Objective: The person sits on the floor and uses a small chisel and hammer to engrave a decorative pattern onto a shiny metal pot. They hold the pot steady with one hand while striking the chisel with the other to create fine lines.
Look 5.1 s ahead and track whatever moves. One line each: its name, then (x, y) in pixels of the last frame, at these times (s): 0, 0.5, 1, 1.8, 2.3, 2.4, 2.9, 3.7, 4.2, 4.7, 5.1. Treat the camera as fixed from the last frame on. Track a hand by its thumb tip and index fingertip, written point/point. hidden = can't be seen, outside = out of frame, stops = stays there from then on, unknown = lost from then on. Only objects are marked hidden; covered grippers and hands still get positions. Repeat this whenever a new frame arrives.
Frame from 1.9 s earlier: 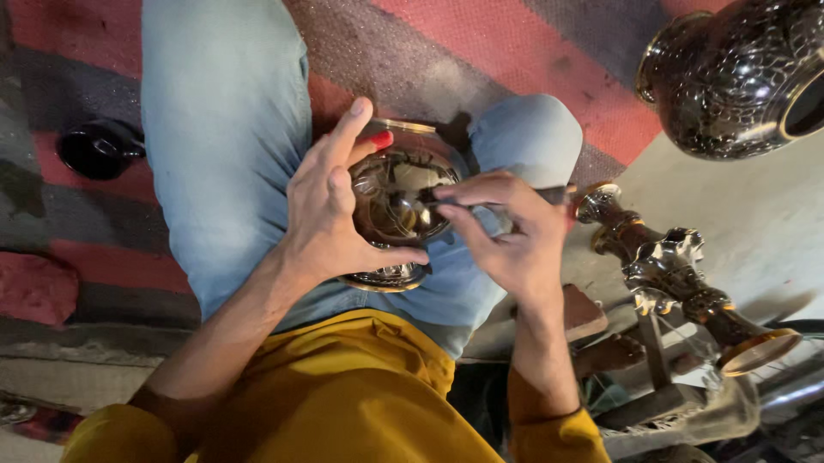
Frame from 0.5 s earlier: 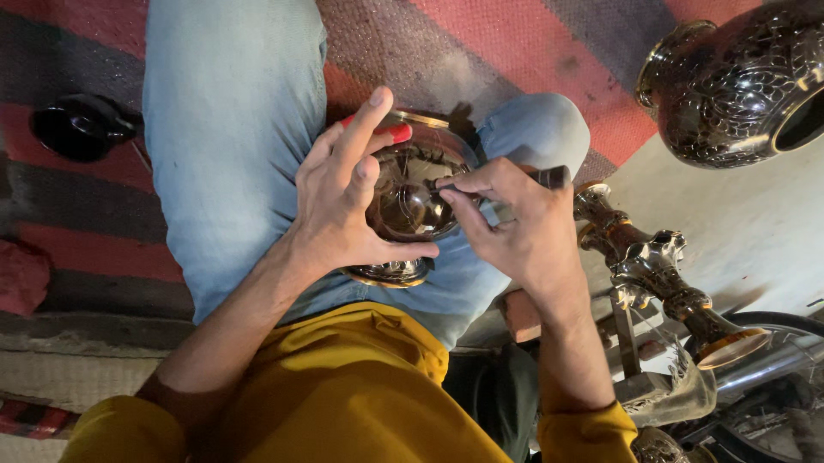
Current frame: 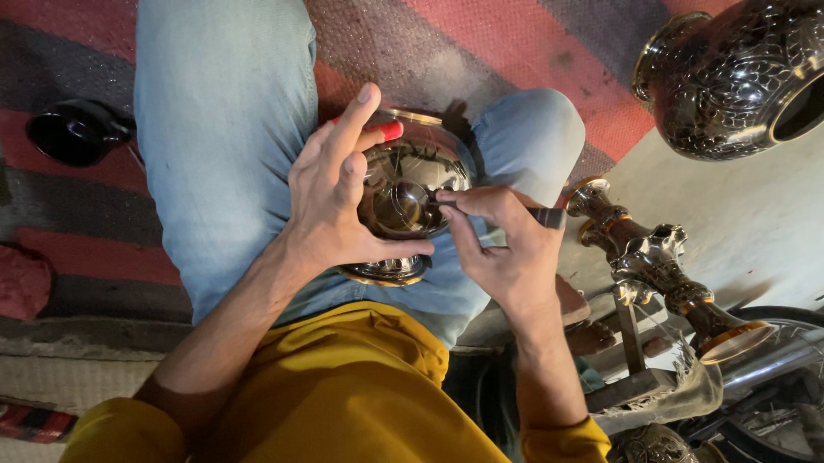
small steel engraving chisel: (497, 207) (493, 225) (486, 240) (471, 253) (488, 225) (489, 223) (486, 226) (483, 228) (479, 225) stops
left hand: (437, 248)/(350, 159) (435, 245)/(350, 149) (429, 242)/(348, 143) (428, 237)/(343, 130) (415, 252)/(345, 157) (417, 249)/(346, 154) (423, 248)/(352, 154) (424, 251)/(352, 156) (422, 250)/(353, 155) (422, 246)/(355, 152) (424, 248)/(358, 148)
right hand: (447, 206)/(462, 203) (445, 211)/(464, 217) (441, 218)/(457, 225) (428, 234)/(447, 244) (462, 211)/(481, 208) (461, 205)/(479, 208) (464, 205)/(479, 211) (457, 208)/(473, 211) (450, 211)/(464, 212) (444, 215)/(461, 213) (443, 215)/(462, 213)

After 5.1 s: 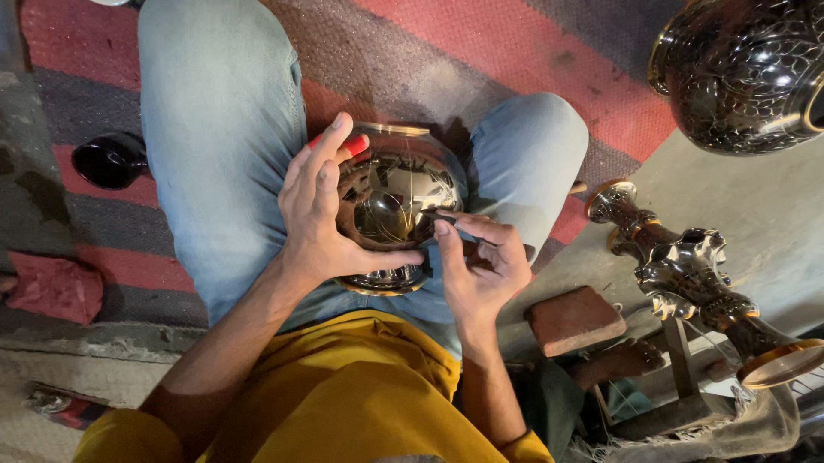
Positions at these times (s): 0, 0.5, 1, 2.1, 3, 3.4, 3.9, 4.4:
small steel engraving chisel: (479, 234) (478, 234) (474, 235) (457, 157) (466, 165) (472, 175) (478, 185) (482, 203)
left hand: (423, 258)/(327, 162) (421, 253)/(323, 160) (422, 251)/(329, 155) (438, 263)/(342, 167) (437, 267)/(343, 170) (434, 261)/(333, 171) stops
right hand: (445, 225)/(464, 223) (439, 227)/(459, 222) (435, 231)/(454, 226) (411, 185)/(418, 172) (420, 192)/(428, 179) (424, 197)/(428, 186) (430, 200)/(442, 191) (434, 206)/(445, 201)

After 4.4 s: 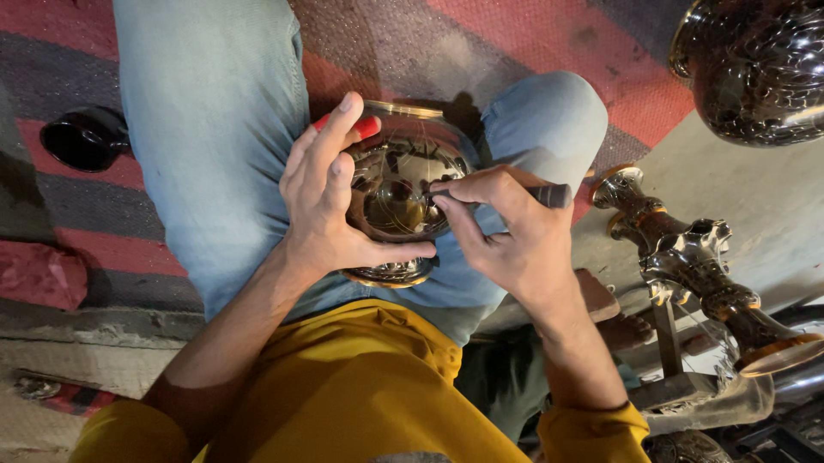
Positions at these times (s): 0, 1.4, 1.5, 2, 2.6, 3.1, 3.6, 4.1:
small steel engraving chisel: (497, 194) (499, 214) (499, 213) (496, 215) (493, 215) (491, 214) (489, 218) (487, 224)
left hand: (437, 249)/(342, 159) (429, 242)/(338, 151) (428, 245)/(337, 150) (428, 246)/(339, 148) (430, 246)/(345, 142) (432, 243)/(349, 139) (431, 244)/(347, 139) (431, 242)/(353, 145)
right hand: (445, 195)/(458, 191) (471, 194)/(492, 197) (472, 191)/(491, 199) (468, 194)/(486, 200) (461, 194)/(477, 199) (457, 196)/(474, 198) (449, 203)/(465, 204) (445, 212)/(466, 211)

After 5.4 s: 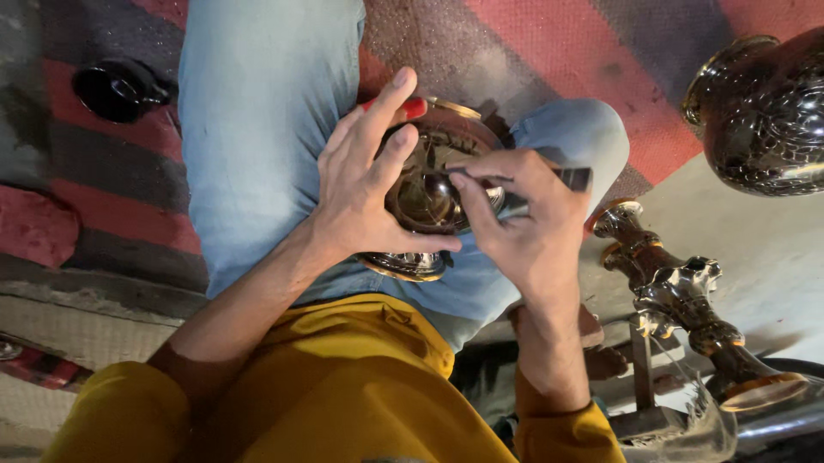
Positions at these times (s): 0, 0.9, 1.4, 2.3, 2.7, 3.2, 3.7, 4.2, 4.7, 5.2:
small steel engraving chisel: (518, 176) (517, 168) (517, 183) (522, 207) (521, 218) (594, 203) (515, 210) (519, 215) (516, 217) (510, 222)
left hand: (464, 241)/(406, 129) (462, 244)/(398, 137) (469, 241)/(388, 133) (464, 244)/(384, 135) (458, 242)/(386, 134) (458, 241)/(456, 165) (453, 242)/(361, 148) (456, 245)/(374, 145) (460, 240)/(374, 143) (464, 238)/(379, 140)
right hand: (457, 175)/(472, 162) (462, 184)/(472, 174) (463, 189)/(472, 182) (469, 201)/(477, 199) (473, 225)/(476, 220) (542, 184)/(569, 181) (483, 198)/(501, 192) (492, 188)/(508, 192) (486, 191)/(501, 197) (478, 199)/(498, 203)

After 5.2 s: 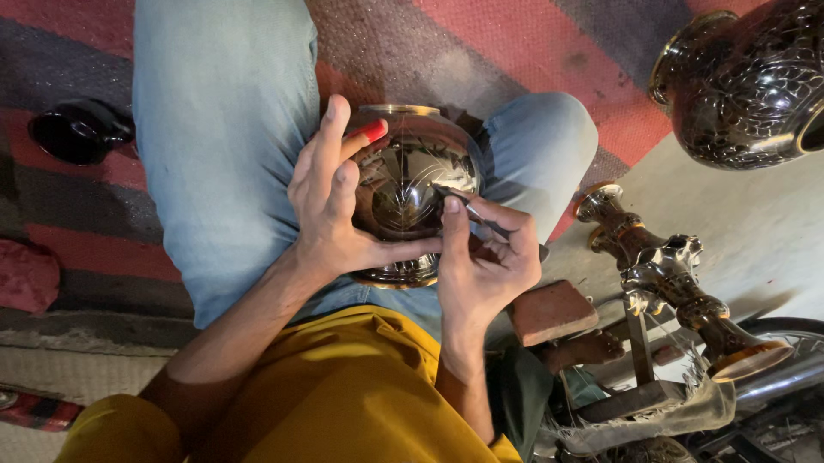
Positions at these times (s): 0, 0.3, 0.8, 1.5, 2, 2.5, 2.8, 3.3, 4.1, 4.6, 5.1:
small shiny black metal pot with gold rim: (408, 188) (409, 188) (410, 189) (430, 184) (421, 193) (415, 201) (406, 202) (399, 202) (405, 201) stops
small steel engraving chisel: (491, 223) (483, 235) (475, 245) (478, 221) (575, 210) (568, 200) (494, 193) (483, 171) (499, 184) (508, 211) (504, 232)
left hand: (448, 243)/(346, 165) (445, 239)/(346, 167) (439, 234)/(343, 164) (434, 227)/(454, 100) (444, 229)/(483, 107) (432, 253)/(358, 144) (436, 265)/(359, 159) (443, 264)/(366, 151) (448, 262)/(356, 153) (444, 259)/(353, 147) (444, 260)/(354, 145)
right hand: (457, 203)/(477, 205) (441, 220)/(458, 219) (427, 228)/(448, 231) (442, 208)/(464, 207) (551, 197)/(573, 197) (516, 195)/(545, 188) (438, 201)/(452, 193) (431, 184)/(438, 177) (446, 194)/(460, 188) (458, 212)/(470, 206) (451, 216)/(464, 222)

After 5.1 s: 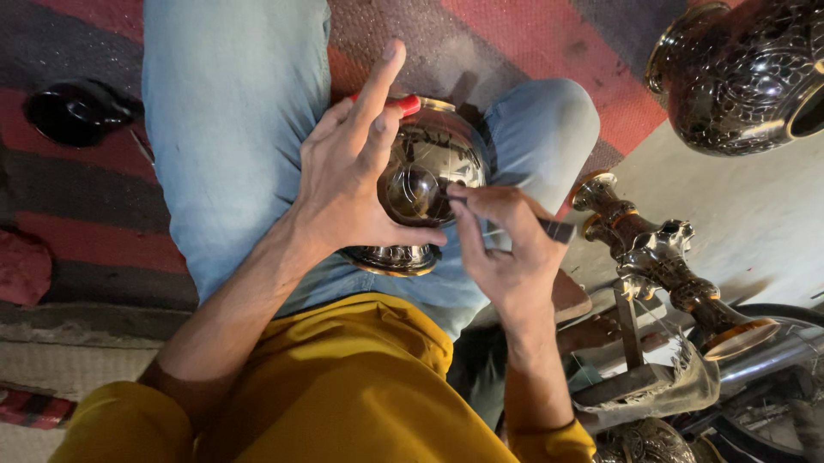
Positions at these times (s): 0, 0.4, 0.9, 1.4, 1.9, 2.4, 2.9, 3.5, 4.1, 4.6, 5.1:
small steel engraving chisel: (511, 215) (507, 223) (497, 239) (520, 223) (503, 212) (500, 214) (496, 215) (495, 216) (495, 220) (492, 225) (485, 229)
left hand: (449, 245)/(379, 119) (446, 239)/(377, 116) (450, 241)/(381, 117) (440, 238)/(372, 115) (437, 241)/(381, 110) (438, 239)/(385, 105) (439, 243)/(390, 111) stops
right hand: (458, 200)/(472, 205) (457, 204)/(471, 210) (449, 213)/(465, 223) (489, 205)/(505, 205) (482, 193)/(496, 199) (477, 197)/(490, 200) (471, 198)/(487, 201) (466, 202)/(483, 203) (452, 211)/(470, 209) (445, 221)/(466, 216) (441, 228)/(463, 225)

